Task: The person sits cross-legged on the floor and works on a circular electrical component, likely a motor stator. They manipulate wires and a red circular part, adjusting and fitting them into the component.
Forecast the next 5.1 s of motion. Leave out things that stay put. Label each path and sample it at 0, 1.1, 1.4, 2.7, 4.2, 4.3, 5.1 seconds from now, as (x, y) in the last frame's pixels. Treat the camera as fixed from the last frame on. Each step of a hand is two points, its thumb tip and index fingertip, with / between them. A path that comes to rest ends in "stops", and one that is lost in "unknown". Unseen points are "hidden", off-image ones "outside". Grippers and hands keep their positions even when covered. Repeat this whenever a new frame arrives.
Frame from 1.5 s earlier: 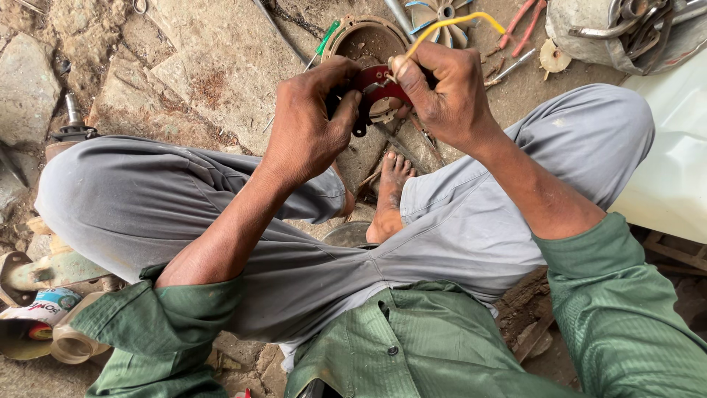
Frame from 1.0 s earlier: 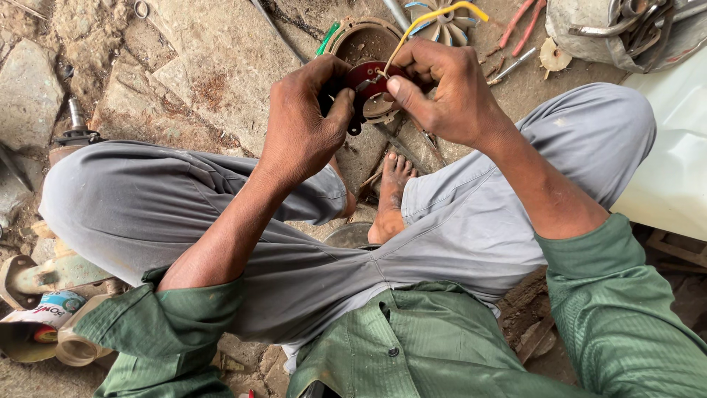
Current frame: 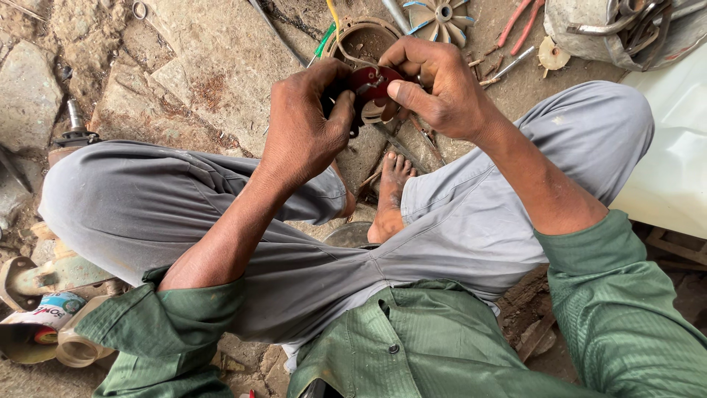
dark red curved switch plate with yellow wires: (370, 81) (369, 80) (371, 80) (370, 77) (372, 80) (370, 80) (349, 50)
left hand: (349, 93)/(357, 85) (347, 91)/(351, 75) (351, 91)/(354, 77) (342, 88)/(350, 74) (345, 92)/(351, 76) (344, 88)/(352, 71) (363, 71)/outside
right hand: (390, 83)/(385, 78) (385, 83)/(378, 81) (389, 82)/(380, 79) (378, 92)/(376, 77) (378, 91)/(375, 83) (385, 88)/(376, 83) (370, 88)/(373, 58)

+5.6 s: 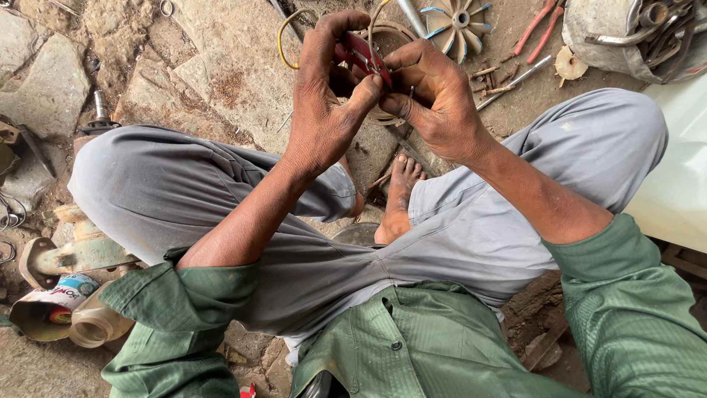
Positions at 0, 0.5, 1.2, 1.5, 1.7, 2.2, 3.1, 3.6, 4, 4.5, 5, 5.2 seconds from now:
dark red curved switch plate with yellow wires: (363, 56) (363, 65) (372, 48) (369, 56) (370, 55) (369, 61) (390, 21) (386, 18) (394, 8) (384, 18) (379, 17) (372, 32)
left hand: (375, 86)/(362, 28) (360, 81)/(364, 30) (367, 70)/(360, 13) (368, 76)/(367, 23) (365, 72)/(365, 25) (357, 70)/(363, 52) (367, 66)/(369, 9) (352, 72)/(387, 25) (372, 85)/(393, 37) (372, 87)/(386, 36) (369, 70)/(379, 27) (362, 63)/(370, 40)
right hand: (381, 103)/(385, 68) (379, 108)/(385, 73) (397, 88)/(396, 54) (384, 102)/(390, 70) (388, 96)/(391, 65) (386, 104)/(392, 72) (418, 59)/(411, 30) (414, 55)/(413, 29) (423, 46)/(422, 19) (408, 54)/(412, 31) (405, 55)/(407, 31) (398, 66)/(397, 38)

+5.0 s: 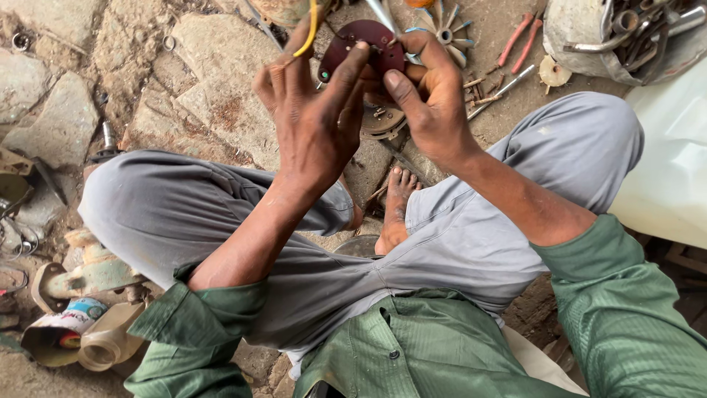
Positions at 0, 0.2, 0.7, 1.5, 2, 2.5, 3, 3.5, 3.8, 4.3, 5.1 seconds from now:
dark red curved switch plate with yellow wires: (361, 41) (356, 55) (356, 57) (360, 62) (361, 70) (364, 63) (371, 55) (380, 63) (382, 56) (394, 45) (449, 8)
left hand: (356, 88)/(361, 49) (349, 83)/(354, 61) (345, 81)/(350, 71) (346, 84)/(350, 72) (342, 79)/(343, 78) (338, 78)/(328, 92) (335, 77)/(329, 60) (348, 92)/(341, 80) (348, 84)/(338, 51) (314, 63)/(323, 53) (334, 83)/(343, 71)
right hand: (388, 74)/(389, 52) (382, 84)/(381, 58) (380, 87)/(378, 61) (379, 89)/(377, 65) (375, 94)/(370, 71) (385, 81)/(379, 60) (396, 74)/(389, 54) (396, 73)/(398, 61) (400, 69)/(398, 55) (411, 56)/(413, 44) (472, 14)/(472, 0)

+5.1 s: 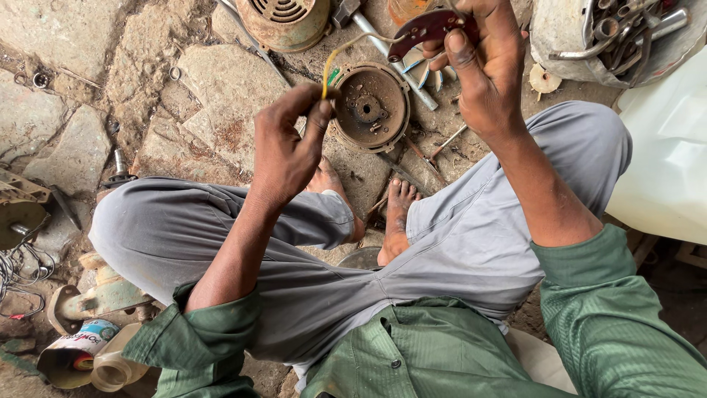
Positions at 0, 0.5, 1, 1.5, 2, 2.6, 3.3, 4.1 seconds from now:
dark red curved switch plate with yellow wires: (429, 28) (410, 64) (406, 69) (399, 68) (387, 79) (363, 104) stops
left hand: (326, 102)/(334, 91) (329, 102)/(343, 101) (352, 125)/(356, 114) (343, 123)/(348, 114) (360, 125)/(357, 117) (332, 100)/(337, 101) (314, 93)/(324, 103) (318, 92)/(326, 103)
right hand: (451, 32)/(450, 19) (422, 64)/(420, 53) (418, 65)/(435, 31) (446, 47)/(413, 39) (416, 66)/(407, 55) (390, 92)/(381, 85) (386, 115)/(385, 109) (395, 102)/(396, 96)

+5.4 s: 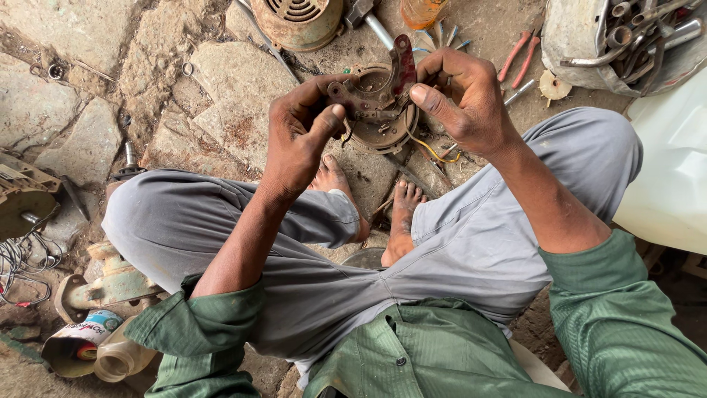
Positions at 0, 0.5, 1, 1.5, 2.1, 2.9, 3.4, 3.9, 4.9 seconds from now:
dark red curved switch plate with yellow wires: (378, 99) (377, 104) (384, 114) (383, 137) (382, 123) (376, 109) (382, 104) stops
left hand: (343, 108)/(352, 83) (348, 108)/(353, 96) (362, 116)/(358, 105) (357, 110)/(352, 117) (350, 105)/(347, 100) (342, 117)/(353, 70) (348, 114)/(355, 75) (348, 121)/(356, 85) (349, 121)/(355, 86)
right hand: (417, 93)/(421, 87) (413, 96)/(414, 87) (406, 91)/(417, 81) (402, 100)/(414, 97) (407, 93)/(401, 65) (406, 97)/(390, 57) (408, 95)/(391, 60) (409, 93)/(391, 71) (407, 92)/(393, 69)

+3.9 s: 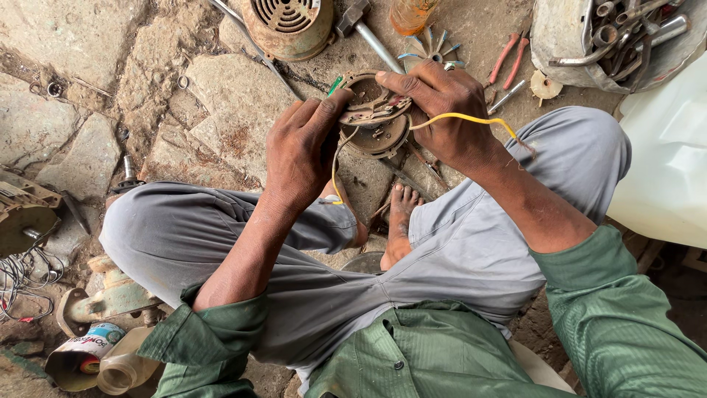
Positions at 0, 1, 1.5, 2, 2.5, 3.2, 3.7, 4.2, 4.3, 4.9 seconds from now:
dark red curved switch plate with yellow wires: (373, 112) (374, 111) (379, 122) (379, 128) (377, 123) (370, 104) (355, 108) (320, 96) (309, 107) (307, 107)
left hand: (340, 128)/(347, 92) (341, 128)/(345, 93) (338, 128)/(348, 82) (338, 128)/(348, 80) (342, 125)/(347, 82) (341, 120)/(331, 68) (350, 133)/(341, 91) (314, 105)/(317, 88) (322, 97)/(322, 89) (319, 95)/(322, 101)
right hand: (399, 98)/(380, 77) (397, 97)/(381, 76) (408, 100)/(379, 65) (407, 100)/(383, 66) (406, 98)/(382, 68) (396, 83)/(383, 56) (385, 105)/(382, 74) (410, 141)/(406, 125) (411, 145)/(403, 133) (361, 128)/(369, 119)

